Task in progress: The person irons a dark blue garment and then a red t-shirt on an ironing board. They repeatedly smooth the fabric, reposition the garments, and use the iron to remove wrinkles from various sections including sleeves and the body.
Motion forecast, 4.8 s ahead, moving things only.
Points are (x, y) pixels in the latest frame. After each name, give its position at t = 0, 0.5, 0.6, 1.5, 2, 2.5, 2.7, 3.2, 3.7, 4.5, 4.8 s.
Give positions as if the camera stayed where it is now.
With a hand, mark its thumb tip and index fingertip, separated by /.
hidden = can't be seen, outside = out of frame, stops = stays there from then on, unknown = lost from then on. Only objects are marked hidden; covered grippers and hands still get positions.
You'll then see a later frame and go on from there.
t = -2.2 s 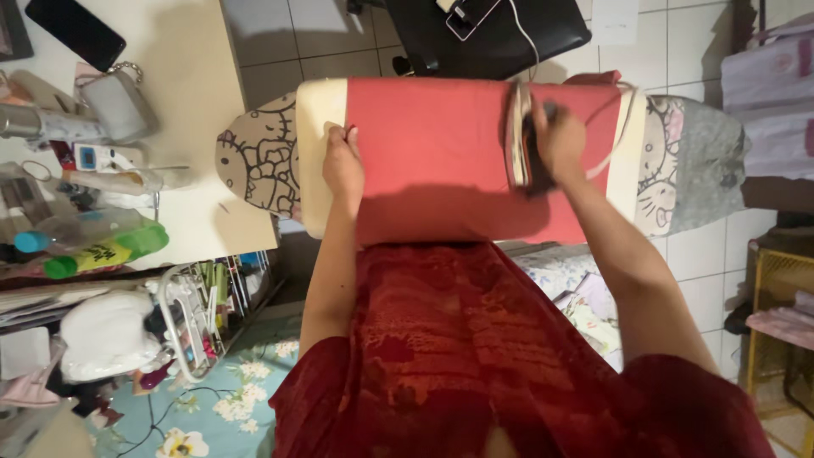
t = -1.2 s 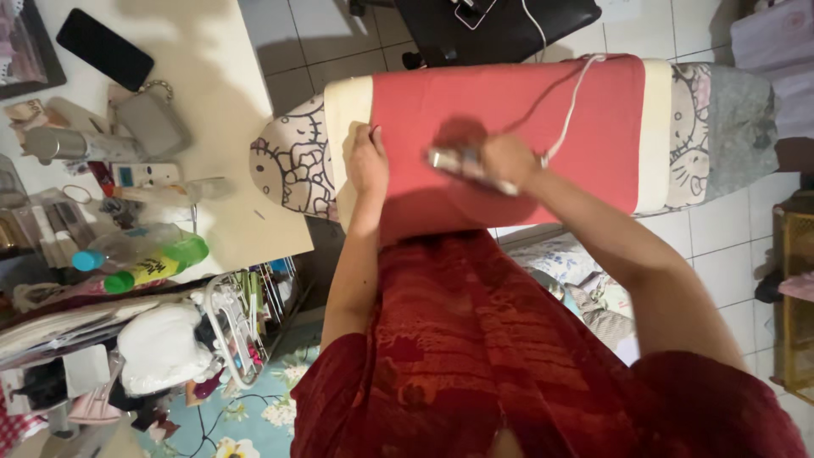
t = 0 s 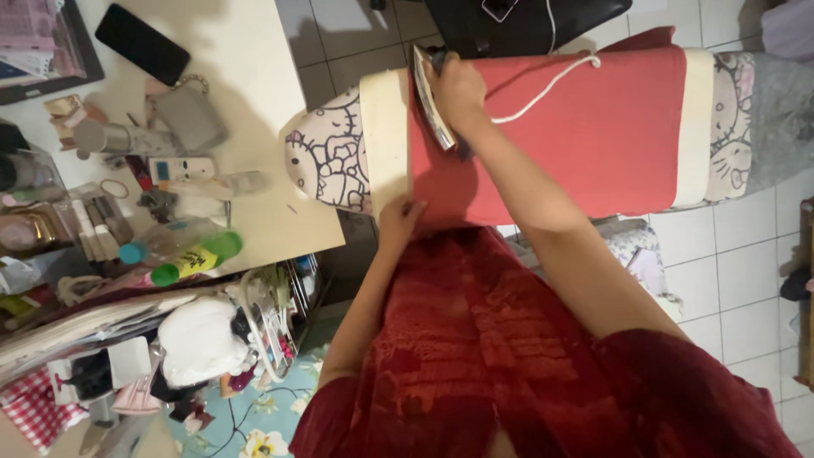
corded clothes iron: (440, 102) (443, 144) (439, 113) (445, 199) (624, 143) (653, 146) (705, 120) (788, 160) (808, 178) stops
red t-shirt: (543, 134) (543, 134) (543, 134) (543, 134) (543, 134) (543, 134) (543, 134) (543, 134) (557, 142) (560, 120) (567, 120)
left hand: (425, 200)/(415, 200) (418, 227)/(413, 223) (418, 226)/(415, 223) (409, 240)/(406, 233) (416, 235)/(413, 231) (468, 180)/(458, 159) (503, 160)/(492, 126) (469, 145)/(440, 128) (436, 133)/(432, 134) (433, 70)/(422, 63) (426, 175)/(413, 147)
right hand: (427, 67)/(449, 72) (435, 123)/(458, 127) (430, 86)/(449, 93) (426, 198)/(449, 185) (646, 112)/(651, 121) (671, 119)/(678, 137) (726, 89)/(727, 110) (811, 125)/outside (697, 142)/(722, 136) (700, 74)/(695, 87) (676, 175)/(672, 171)

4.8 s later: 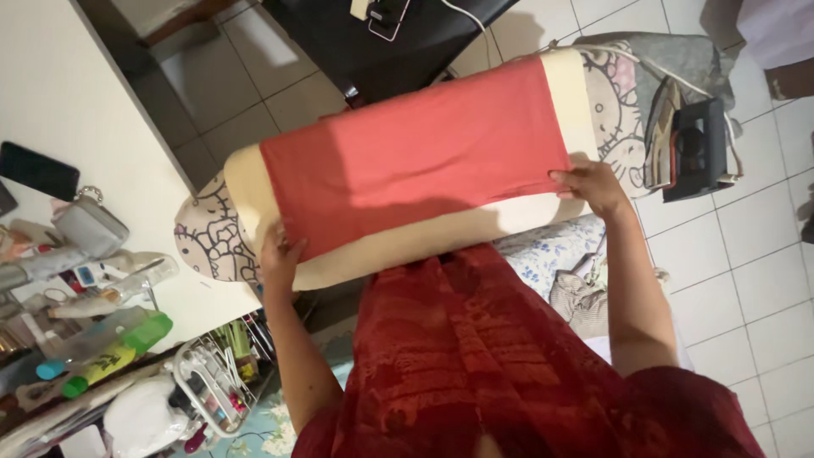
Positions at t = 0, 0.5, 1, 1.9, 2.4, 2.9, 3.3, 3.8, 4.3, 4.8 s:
corded clothes iron: (687, 142) (687, 142) (689, 145) (563, 136) (551, 172) (514, 199) (490, 144) (454, 164) (400, 192) (351, 209)
left hand: (305, 241)/(284, 219) (302, 239)/(283, 222) (474, 205)/(469, 174) (457, 195)/(458, 182) (306, 204)/(285, 209) (309, 221)/(302, 227) (321, 228)/(313, 235) (325, 236)/(322, 245) (319, 234)/(320, 247) (311, 235)/(313, 240)
right hand: (554, 176)/(557, 169) (581, 160)/(606, 149) (693, 100)/(715, 106) (569, 100)/(589, 115) (548, 151)/(573, 158) (506, 201)/(515, 185) (476, 128)/(500, 129) (440, 146)/(460, 145) (385, 185)/(408, 177) (333, 209)/(356, 197)

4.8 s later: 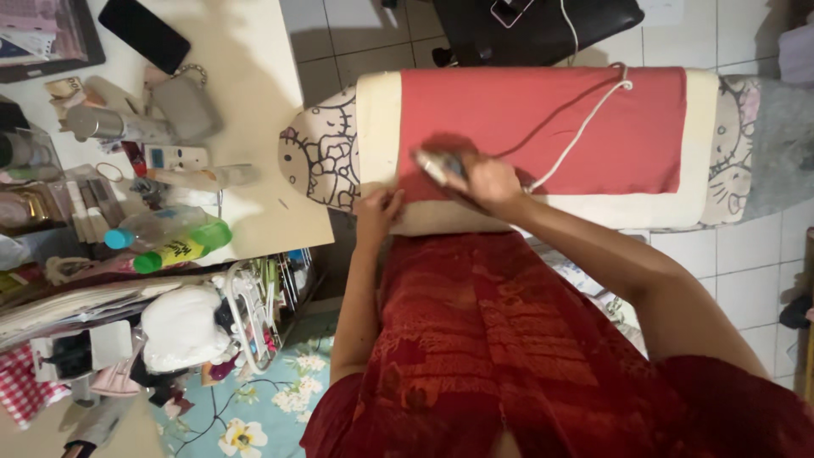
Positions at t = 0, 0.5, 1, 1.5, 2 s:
corded clothes iron: (458, 177) (454, 186) (548, 140) (659, 160) (708, 155)
left hand: (402, 192)/(399, 198) (362, 184)/(366, 193) (502, 158)/(501, 124) (522, 192)/(531, 159) (605, 162)/(606, 152)
right hand: (446, 172)/(467, 167) (435, 198)/(444, 181) (555, 127)/(557, 115) (664, 152)/(677, 154) (732, 130)/(738, 146)

